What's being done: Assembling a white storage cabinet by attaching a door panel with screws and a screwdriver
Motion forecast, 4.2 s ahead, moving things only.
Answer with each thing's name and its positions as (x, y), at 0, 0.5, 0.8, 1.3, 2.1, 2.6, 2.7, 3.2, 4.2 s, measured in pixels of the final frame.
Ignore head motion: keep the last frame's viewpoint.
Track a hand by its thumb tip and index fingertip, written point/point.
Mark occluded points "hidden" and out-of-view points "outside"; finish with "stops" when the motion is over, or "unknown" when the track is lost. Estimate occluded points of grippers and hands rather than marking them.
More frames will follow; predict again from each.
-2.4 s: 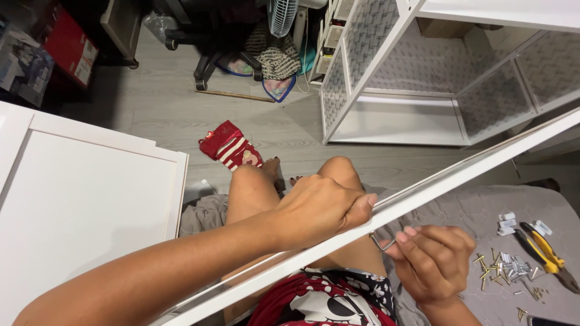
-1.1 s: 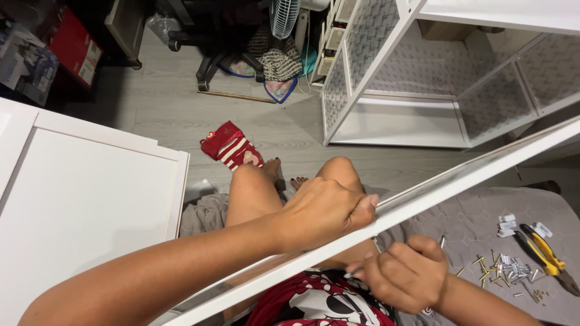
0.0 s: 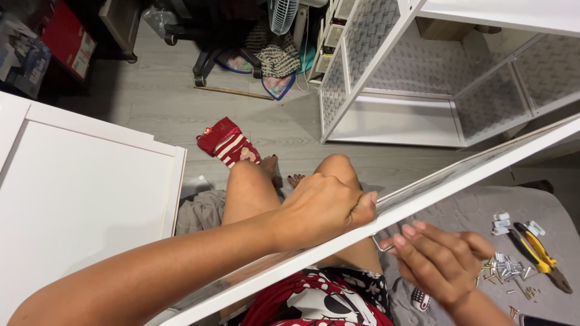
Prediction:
white-framed translucent door panel: (376, 219) (375, 218) (376, 219) (378, 219) (385, 223) (374, 249) (374, 255) (395, 203) (349, 203)
silver hex key: (381, 249) (369, 247) (373, 252) (361, 253) (393, 271) outside outside (437, 286) (377, 270)
round white door knob: hidden hidden hidden hidden hidden (404, 288) (405, 295) (386, 228) hidden
left hand: (376, 197)/(334, 218) (371, 194)/(335, 218) (378, 196)/(341, 216) (376, 197)/(343, 220) (392, 211)/(364, 233) (344, 318)/(356, 295) (351, 323)/(361, 303) (335, 278)/(352, 269) (384, 266)/(371, 243)
right hand: (394, 240)/(396, 242) (365, 257)/(367, 261) (378, 263)/(382, 258) (368, 250)/(363, 254) (393, 274)/(393, 267) (413, 318)/outside outside (419, 280)/(423, 272) (370, 270)/(366, 266)

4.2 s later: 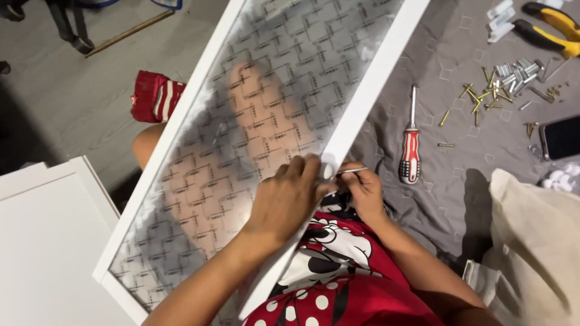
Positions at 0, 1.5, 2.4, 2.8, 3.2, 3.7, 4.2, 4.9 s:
white-framed translucent door panel: (263, 136) (277, 125) (260, 121) (253, 125) (259, 113) (236, 77) (237, 51) (172, 28)
silver hex key: (353, 170) hidden hidden hidden hidden (307, 98) (289, 94) (235, 77)
round white door knob: hidden hidden hidden hidden (299, 118) (223, 88) (220, 76) (159, 48)
left hand: (333, 188)/(312, 166) (346, 189)/(335, 182) (337, 119)/(328, 116) (331, 165)/(316, 130) (289, 198)/(281, 161) (255, 176)/(218, 128) (215, 77)/(229, 68) (144, 48)/(175, 43)
right hand: (345, 173)/(340, 171) (341, 171)/(339, 174) (319, 146)/(316, 151) (332, 138)/(324, 139) (339, 120)/(331, 117) (320, 107)/(317, 100) (298, 98)/(298, 96) (249, 82)/(246, 71)

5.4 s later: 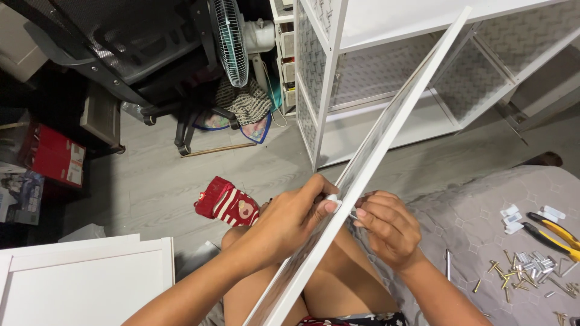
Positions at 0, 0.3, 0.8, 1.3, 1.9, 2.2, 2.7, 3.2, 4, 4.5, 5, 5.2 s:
white-framed translucent door panel: (343, 195) (348, 198) (349, 203) (346, 209) (346, 220) (338, 225) (335, 230) (345, 222) (350, 209) stops
silver hex key: (354, 216) (359, 221) (370, 226) (370, 228) hidden hidden hidden hidden (385, 262) (377, 265) (376, 258) (375, 258)
round white door knob: (332, 200) hidden hidden hidden hidden (355, 223) (360, 233) (360, 235) (353, 236) stops
left hand: (336, 203)/(331, 199) (343, 199)/(332, 204) (352, 196)/(344, 202) (352, 197)/(344, 200) (362, 201)/(356, 206) (364, 225)/(361, 222) (363, 242)/(364, 216) (370, 247)/(365, 230) (358, 249)/(364, 234) (356, 247)/(362, 237) stops
right hand: (358, 216)/(359, 214) (362, 223)/(363, 217) (373, 227)/(374, 226) (373, 232)/(374, 242) (375, 248)/(380, 242) (367, 297)/(371, 294) (382, 307)/(383, 306) (394, 270)/(392, 270) (387, 266)/(386, 260) (382, 265)/(382, 257) (377, 265)/(381, 257) (376, 265)/(380, 259)

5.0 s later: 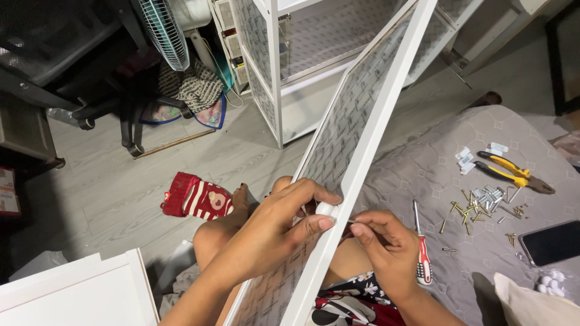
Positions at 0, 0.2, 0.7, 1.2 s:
left hand: (331, 220)/(334, 207) (330, 218)/(332, 206) (327, 217)/(324, 205) (323, 214)/(318, 205)
right hand: (355, 228)/(357, 221) (353, 229)/(357, 222) (347, 224)/(351, 218) (350, 225)/(342, 227)

